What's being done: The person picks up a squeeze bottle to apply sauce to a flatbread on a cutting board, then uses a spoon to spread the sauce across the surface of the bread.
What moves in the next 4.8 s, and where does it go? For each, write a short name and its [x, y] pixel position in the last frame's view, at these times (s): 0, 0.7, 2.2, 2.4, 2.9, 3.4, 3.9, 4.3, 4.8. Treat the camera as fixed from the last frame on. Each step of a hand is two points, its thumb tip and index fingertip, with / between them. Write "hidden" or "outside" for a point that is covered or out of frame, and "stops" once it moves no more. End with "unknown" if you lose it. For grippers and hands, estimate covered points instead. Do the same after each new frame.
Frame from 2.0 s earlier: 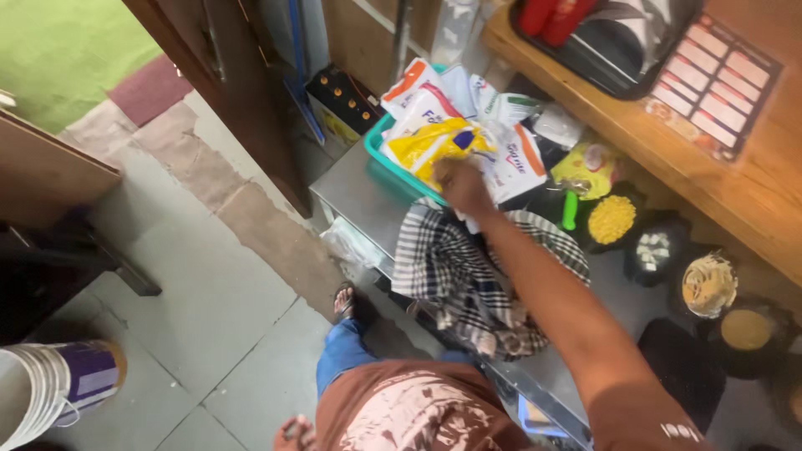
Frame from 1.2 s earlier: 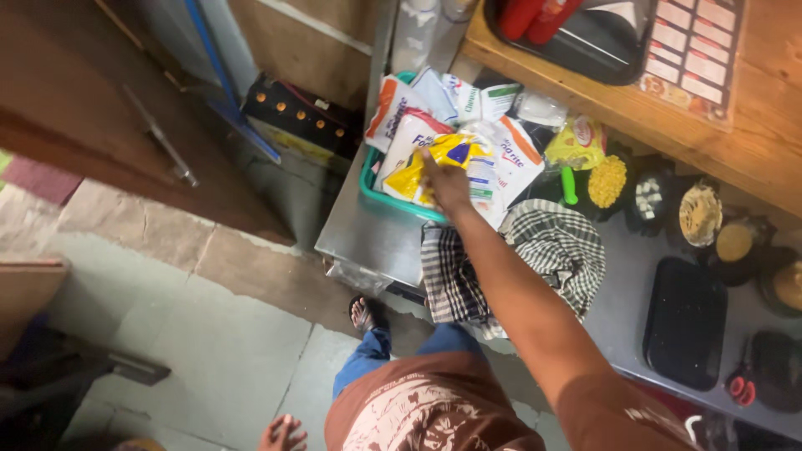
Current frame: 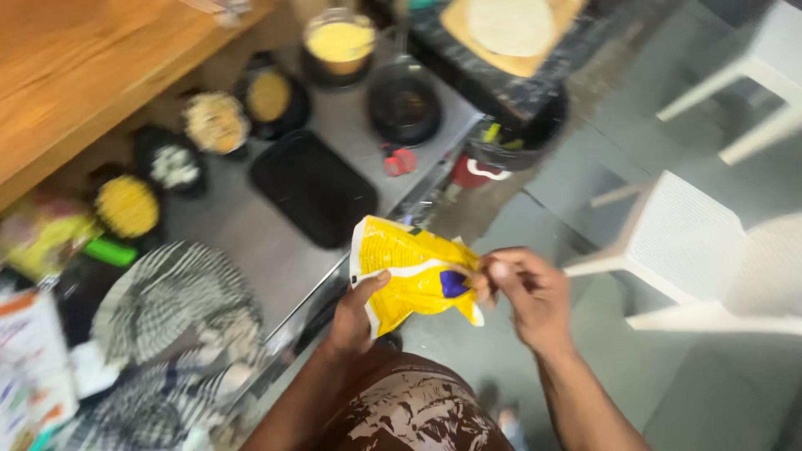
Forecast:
yellow sauce pouch: [411, 272] [568, 135] [566, 49] [561, 49] [568, 30] [575, 37] [579, 26] [569, 38] [550, 32]
left hand: [384, 278]/[405, 261] [570, 122]/[553, 115] [551, 33]/[548, 37] [555, 37]/[552, 39] [560, 15]/[551, 39] [563, 9]/[561, 24] [556, 16]/[558, 25] [536, 33]/[543, 35] [513, 35]/[522, 36]
right hand: [483, 268]/[476, 260] [565, 170]/[560, 115] [565, 49]/[572, 64] [566, 53]/[567, 63] [580, 17]/[560, 40] [591, 56]/[582, 64] [566, 6]/[582, 30] [552, 23]/[551, 48] [541, 11]/[530, 46]

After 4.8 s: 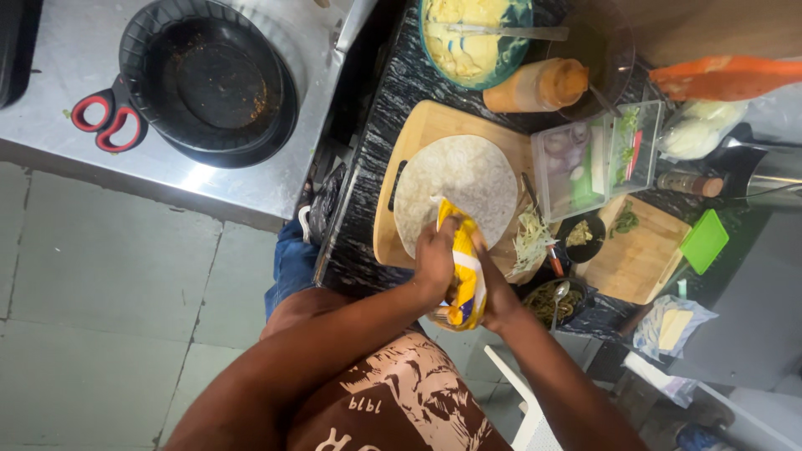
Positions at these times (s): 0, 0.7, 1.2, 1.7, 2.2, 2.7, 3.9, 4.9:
yellow sauce pouch: [462, 266] [475, 255] [486, 273] [492, 263] [504, 246] [528, 234] [509, 269] [523, 253]
left hand: [449, 218]/[458, 227] [468, 229]/[472, 226] [487, 251]/[464, 246] [485, 235]/[482, 239] [480, 221]/[498, 230] [495, 211]/[524, 218] [521, 257]/[496, 252] [528, 233]/[517, 237]
right hand: [484, 246]/[446, 244] [534, 278]/[499, 262] [483, 297]/[462, 270] [485, 283]/[474, 270] [494, 265]/[493, 249] [519, 252]/[533, 222] [508, 296]/[487, 269] [518, 267]/[508, 247]

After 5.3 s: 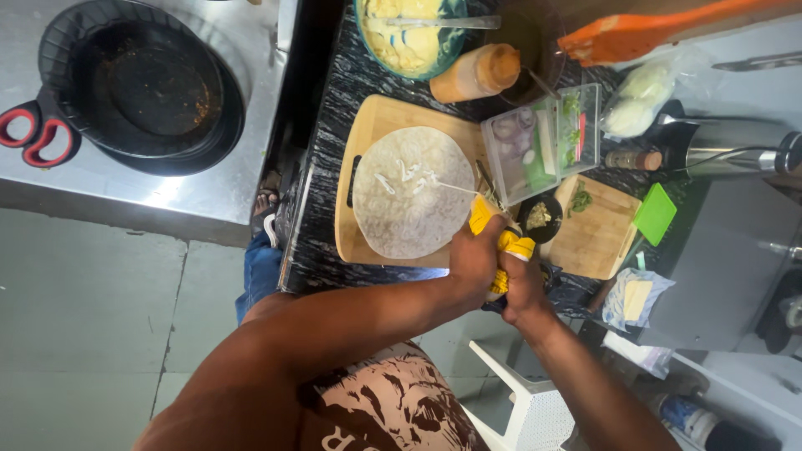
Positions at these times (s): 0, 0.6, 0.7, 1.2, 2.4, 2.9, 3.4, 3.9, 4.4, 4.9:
yellow sauce pouch: [501, 242] [519, 282] [513, 293] [451, 297] [477, 262] [512, 260] [493, 230] [494, 279] [457, 236] [465, 249]
left hand: [501, 219]/[499, 225] [519, 260]/[517, 262] [514, 269]/[516, 272] [445, 275]/[451, 283] [467, 234]/[479, 242] [505, 234]/[510, 242] [481, 202]/[493, 211] [487, 253]/[494, 263] [441, 208]/[454, 215] [458, 220]/[460, 223]
right hand: [498, 252]/[490, 237] [510, 292]/[508, 273] [505, 303]/[502, 284] [447, 309]/[444, 299] [470, 276]/[471, 256] [501, 272]/[499, 262] [483, 245]/[480, 232] [484, 287]/[486, 270] [446, 254]/[442, 250] [457, 267]/[454, 252]

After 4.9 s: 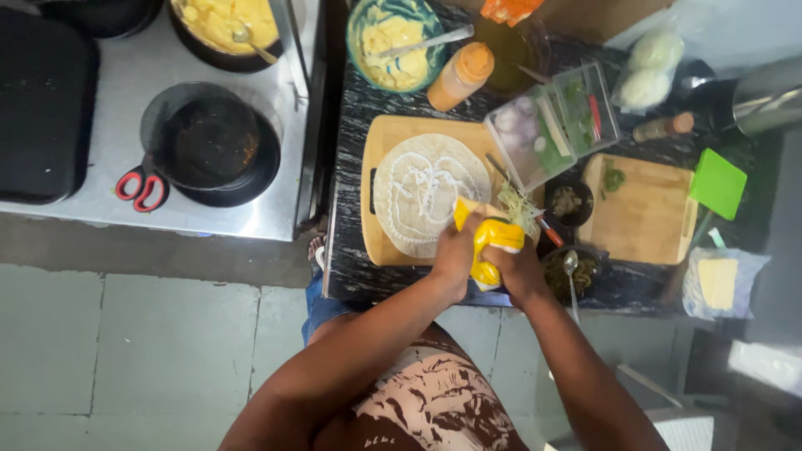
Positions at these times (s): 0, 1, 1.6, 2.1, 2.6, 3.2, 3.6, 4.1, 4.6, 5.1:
yellow sauce pouch: [491, 238] [79, 305] outside outside [15, 159] outside outside stops
left hand: [477, 210]/[483, 216] [86, 355]/[68, 275] outside outside outside/[9, 127] outside outside outside outside outside
right hand: [484, 254]/[479, 242] [120, 349]/[98, 297] outside [60, 251]/[71, 231] [93, 339]/[102, 325] [265, 266]/[274, 245] [42, 158]/[37, 153] [141, 240]/[145, 224] [274, 271]/[277, 254] [212, 287]/[224, 272]

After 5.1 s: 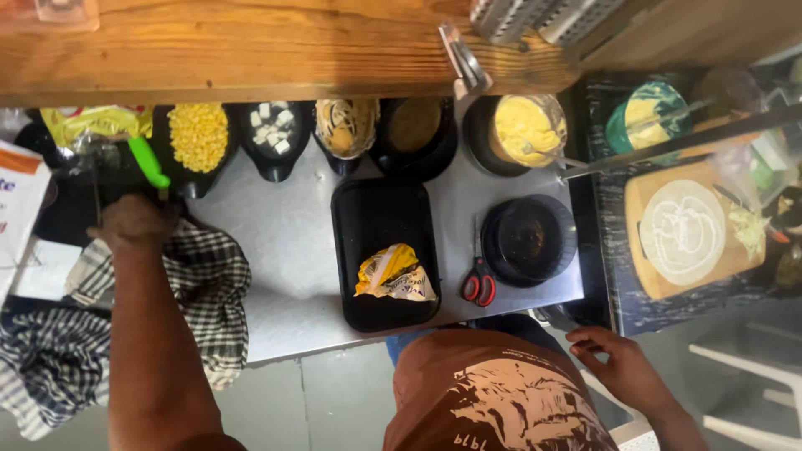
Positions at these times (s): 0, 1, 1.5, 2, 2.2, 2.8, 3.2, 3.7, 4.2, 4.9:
steel butter knife: [98, 200] hidden hidden [377, 281] [595, 300] [732, 317] [763, 322] [732, 270] [724, 282] [609, 302]
right hand: [573, 352]/[571, 337] [593, 372]/[590, 361] [591, 373]/[589, 365] [586, 339]/[578, 322] [599, 329]/[567, 312] [721, 328]/[693, 345] [751, 348]/[731, 339] [724, 287]/[710, 280] [710, 305]/[702, 299] [643, 324]/[634, 316]

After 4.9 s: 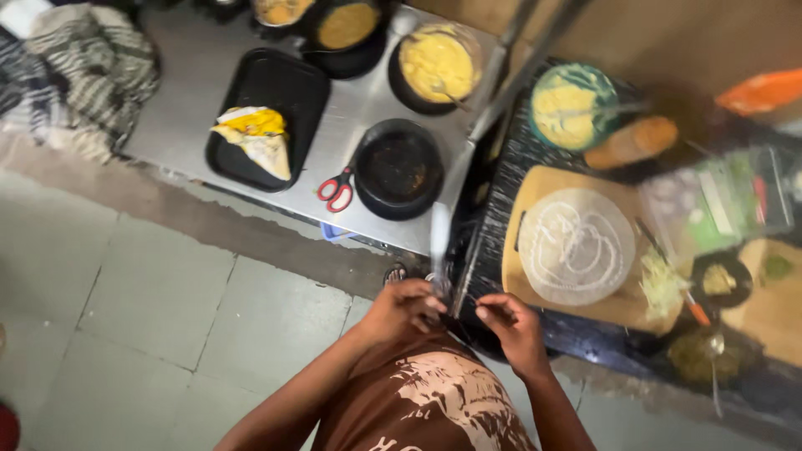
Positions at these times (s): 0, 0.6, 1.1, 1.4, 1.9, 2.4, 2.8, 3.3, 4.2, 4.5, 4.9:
steel butter knife: [440, 257] [301, 153] [277, 125] stops
small steel spoon: hidden hidden outside outside [454, 257] [570, 330] [597, 265] [595, 267] [544, 257] [552, 254] [586, 228]
left hand: [429, 299]/[436, 293] [299, 180]/[303, 181] [267, 215]/[252, 207] [256, 238]/[252, 240] [429, 276]/[439, 280] [503, 336]/[510, 330] [499, 254]/[498, 256] [367, 265]/[371, 272] [326, 318]/[325, 324] [332, 312]/[332, 316] [323, 297]/[324, 302]
right hand: [481, 312]/[481, 305] [461, 199]/[463, 189] outside outside [489, 246]/[490, 248] [565, 345]/[557, 344] [595, 279]/[587, 285] [591, 291]/[590, 297] [580, 263]/[578, 262] [580, 256]/[580, 257] [588, 242]/[584, 247]

